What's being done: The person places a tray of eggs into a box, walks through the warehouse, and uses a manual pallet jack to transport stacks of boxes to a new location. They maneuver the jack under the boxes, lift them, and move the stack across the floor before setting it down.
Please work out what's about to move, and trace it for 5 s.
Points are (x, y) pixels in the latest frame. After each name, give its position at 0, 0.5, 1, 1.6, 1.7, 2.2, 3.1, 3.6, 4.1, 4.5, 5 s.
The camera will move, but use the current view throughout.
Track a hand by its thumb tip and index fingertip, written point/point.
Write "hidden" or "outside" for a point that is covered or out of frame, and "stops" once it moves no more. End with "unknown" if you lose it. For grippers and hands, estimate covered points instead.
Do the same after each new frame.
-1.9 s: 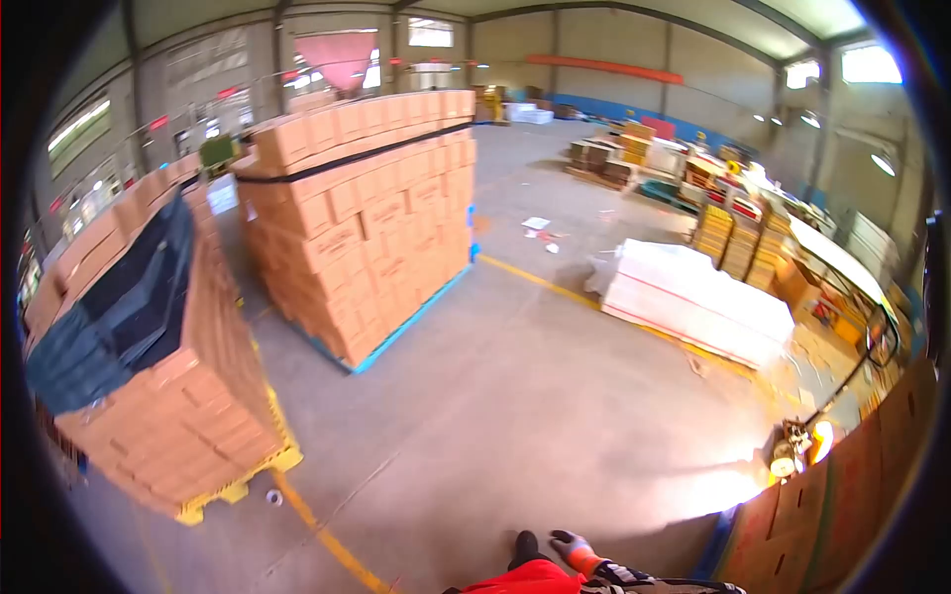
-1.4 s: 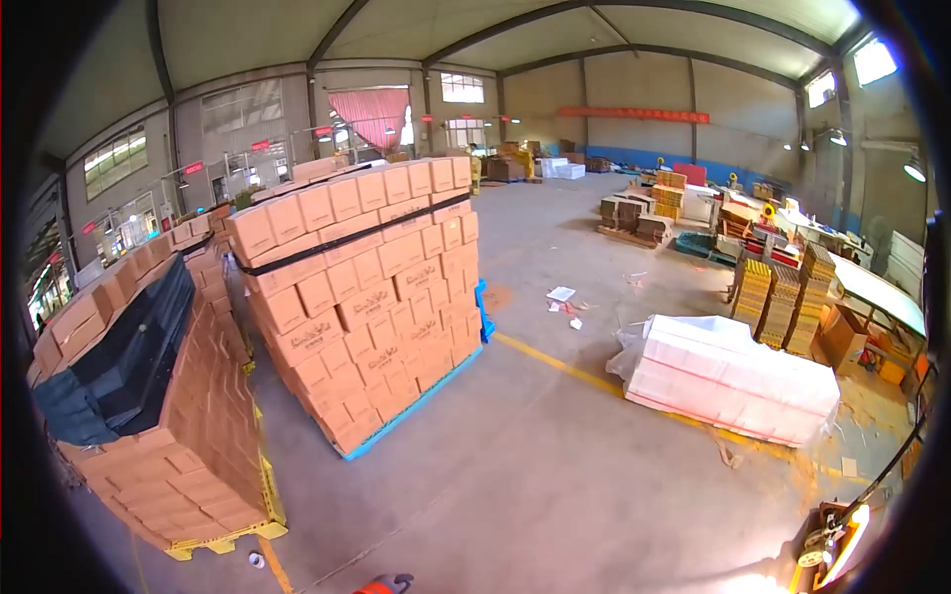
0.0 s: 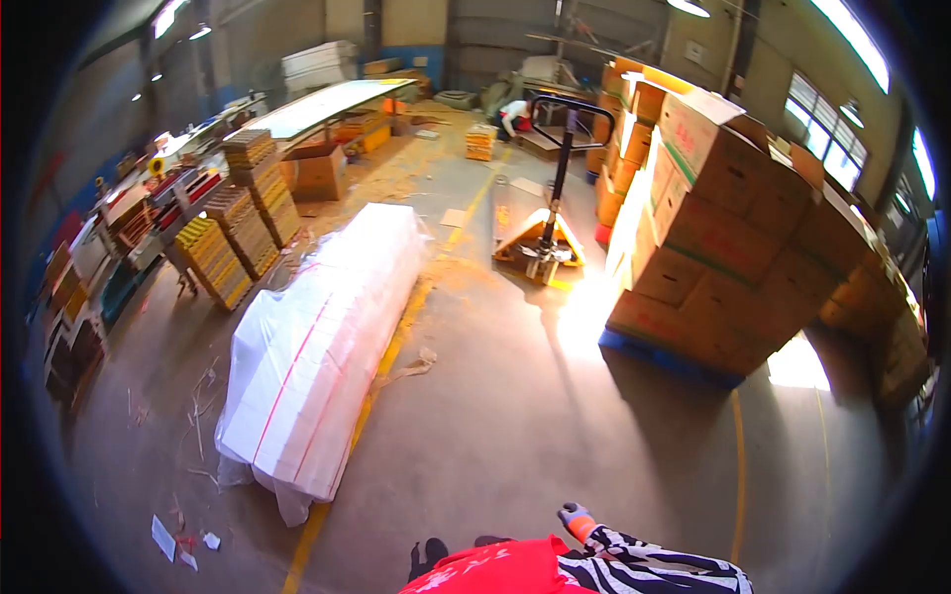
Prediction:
yellow pallet jack with black handle: (542, 242) (542, 242) (542, 242) (542, 242) (574, 186) (564, 164) (546, 250) (578, 365) (670, 564) (755, 574) (817, 557)
left hand: (342, 585)/(343, 584) (412, 462)/(407, 453) (538, 237)/(542, 212) (554, 108)/(554, 96) (556, 112)/(556, 103) (547, 172)/(543, 168) (485, 365)/(483, 361) (435, 485)/(431, 468) outside/(650, 590) outside/(761, 584) (819, 575)/(818, 564)
right hand: (556, 513)/(561, 506) (574, 574)/(573, 574) (604, 477)/(613, 478) (576, 408)/(578, 412) (581, 395)/(583, 403) (611, 254)/(631, 242) (572, 382)/(573, 372) (555, 490)/(560, 465) outside outside outside

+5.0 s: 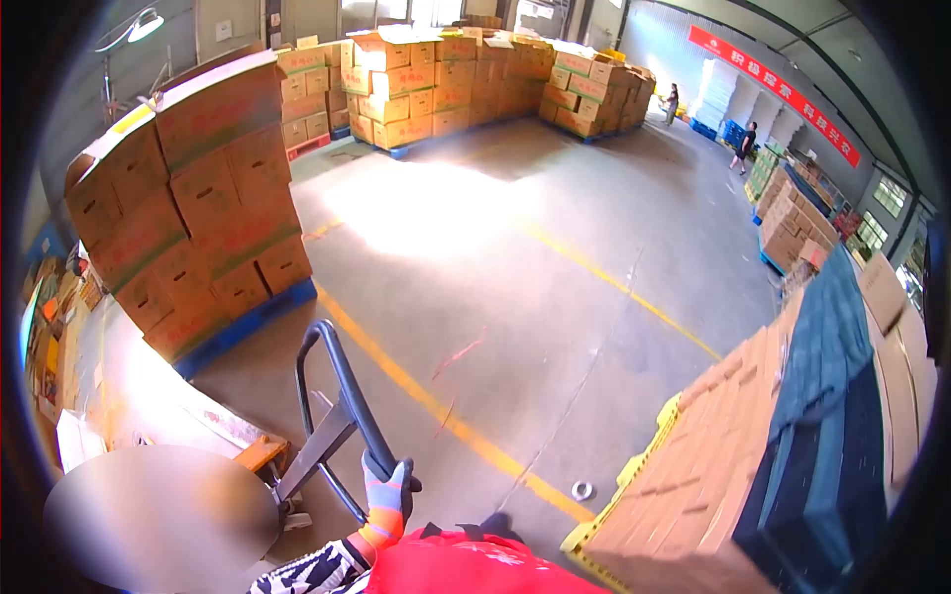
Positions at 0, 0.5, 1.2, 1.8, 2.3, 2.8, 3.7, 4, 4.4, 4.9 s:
yellow pallet jack with black handle: (270, 468) (428, 307) (556, 213) (582, 173) (584, 156) (619, 153) (712, 109) (743, 89) (764, 79) (764, 86)
left hand: (408, 461)/(381, 444) (534, 283)/(509, 281) (575, 200)/(559, 199) (599, 174)/(586, 173) (596, 162)/(587, 159) (633, 162)/(626, 161) (741, 132)/(737, 127) (767, 101)/(768, 98) (768, 69)/(767, 64) (802, 100)/(805, 99)
right hand: (553, 575)/(556, 572) (640, 356)/(639, 349) (667, 284)/(669, 288) (674, 244)/(675, 248) (694, 224)/(695, 229) (688, 192)/(686, 192) (717, 127)/(714, 121) (757, 108)/(755, 106) (755, 79)/(753, 75) (752, 79)/(750, 73)

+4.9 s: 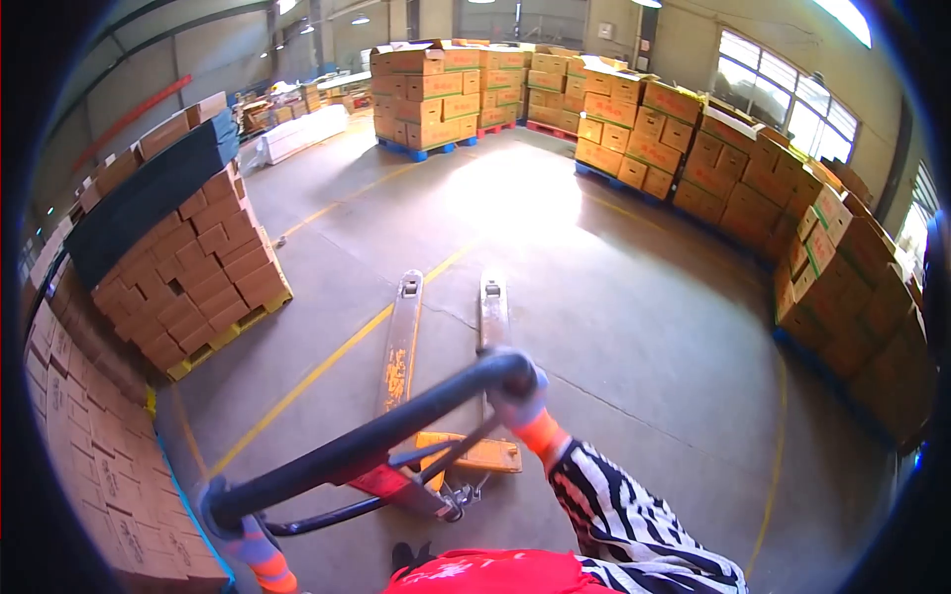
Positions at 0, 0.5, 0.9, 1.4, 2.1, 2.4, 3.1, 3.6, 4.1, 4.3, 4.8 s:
yellow pallet jack with black handle: (450, 453) (411, 416) (310, 347) (303, 258) (344, 177) (364, 162) (441, 134) (497, 124) (553, 123) (566, 122) (578, 115)
left hand: (238, 502)/(216, 483) (229, 485)/(195, 469) (174, 325)/(164, 310) (208, 218)/(206, 218) (292, 142)/(293, 141) (338, 124)/(339, 123) (442, 103)/(440, 102) (499, 99)/(497, 99) (537, 100)/(536, 99) (554, 100)/(553, 99) (563, 101)/(561, 100)
right hand: (482, 386)/(483, 360) (384, 301)/(387, 290) (327, 251)/(332, 243) (311, 194)/(316, 190) (348, 147)/(352, 141) (369, 142)/(373, 136) (470, 125)/(470, 125) (534, 120)/(536, 119) (579, 120)/(582, 122) (595, 119)/(596, 121) (589, 127)/(593, 128)

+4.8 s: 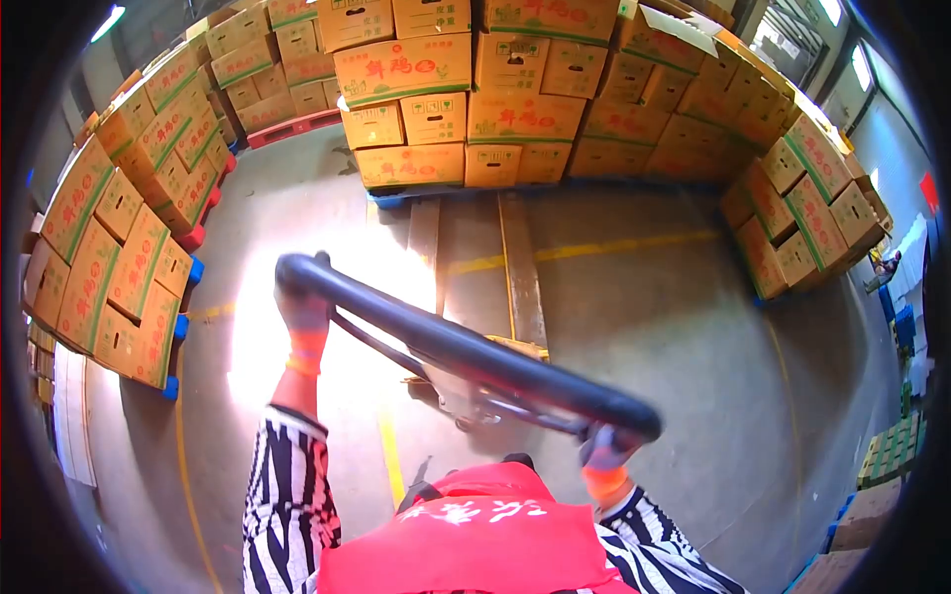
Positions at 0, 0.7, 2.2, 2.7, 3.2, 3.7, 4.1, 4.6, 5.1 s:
yellow pallet jack with black handle: (473, 361) (628, 387) (698, 344) (747, 344) (700, 371) (677, 413) (682, 413) (653, 425) (684, 373)
left hand: (322, 259)/(312, 256) (376, 561)/(389, 571) (683, 538)/(688, 539) (736, 508)/(723, 516) (534, 454)/(540, 457) (524, 441)/(529, 454) (564, 444)/(567, 458) (467, 343)/(462, 353) (472, 406)/(456, 406)
right hand: (583, 426)/(587, 408) (664, 463)/(662, 451) (728, 343)/(727, 340) (748, 311)/(742, 301) (719, 302)/(720, 299) (717, 280)/(713, 271) (718, 282)/(711, 274) (722, 358)/(720, 354) (747, 384)/(758, 339)

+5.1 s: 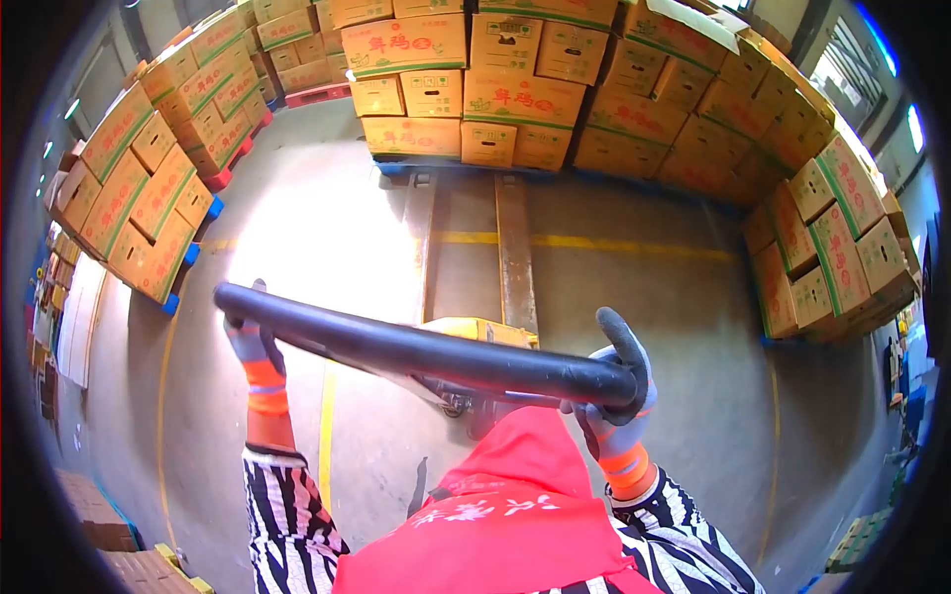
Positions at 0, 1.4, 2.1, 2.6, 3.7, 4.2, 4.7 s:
yellow pallet jack with black handle: (470, 339) (418, 169) (425, 71) (432, 42) (430, 67) (432, 69) (441, 51)
left hand: (258, 298)/(253, 297) (310, 123)/(310, 128) (370, 42)/(370, 47) (362, 48)/(360, 48) (375, 30)/(374, 35) (384, 25)/(382, 26) (400, 24)/(395, 17)
right hand: (574, 391)/(607, 325) (513, 88)/(516, 87) (498, 31)/(502, 30) (499, 29)/(500, 21) (499, 21)/(503, 22) (502, 19)/(506, 21) (487, 20)/(491, 16)

